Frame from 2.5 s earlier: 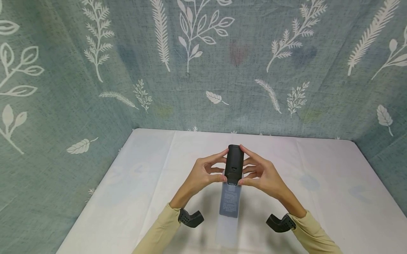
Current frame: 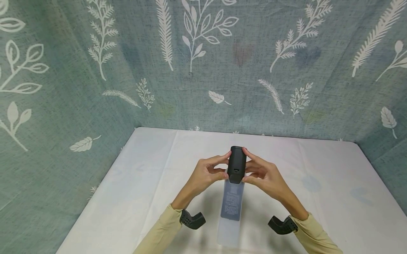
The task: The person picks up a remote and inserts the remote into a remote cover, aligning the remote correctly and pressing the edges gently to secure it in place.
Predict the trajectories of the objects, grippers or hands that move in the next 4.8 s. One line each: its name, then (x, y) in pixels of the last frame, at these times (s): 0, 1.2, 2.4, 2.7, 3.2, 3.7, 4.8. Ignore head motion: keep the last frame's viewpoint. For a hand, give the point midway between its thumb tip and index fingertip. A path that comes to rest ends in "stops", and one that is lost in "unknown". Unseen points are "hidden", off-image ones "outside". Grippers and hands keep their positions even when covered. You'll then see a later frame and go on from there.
black remote control: (235, 183) (240, 180) (240, 185) (239, 180) (238, 184) (238, 189) (242, 190)
translucent silicone remote cover: (231, 212) (237, 208) (238, 212) (235, 208) (237, 212) (237, 216) (244, 221)
left hand: (223, 164) (227, 176) (227, 173) (228, 172) (227, 157) (229, 161) (225, 186)
right hand: (235, 164) (239, 154) (237, 159) (240, 161) (238, 182) (240, 179) (236, 161)

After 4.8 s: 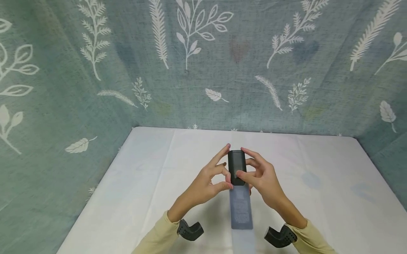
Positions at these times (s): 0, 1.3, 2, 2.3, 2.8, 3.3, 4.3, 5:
black remote control: (239, 189) (230, 190) (235, 193) (231, 193) (234, 193) (236, 188) (240, 204) (238, 203)
translucent silicone remote cover: (242, 220) (230, 214) (233, 218) (228, 217) (235, 213) (235, 201) (239, 215) (239, 214)
left hand: (222, 185) (220, 165) (226, 166) (226, 168) (223, 169) (222, 169) (224, 181) (223, 177)
right hand: (233, 160) (232, 182) (234, 178) (228, 177) (233, 173) (239, 173) (238, 174) (237, 177)

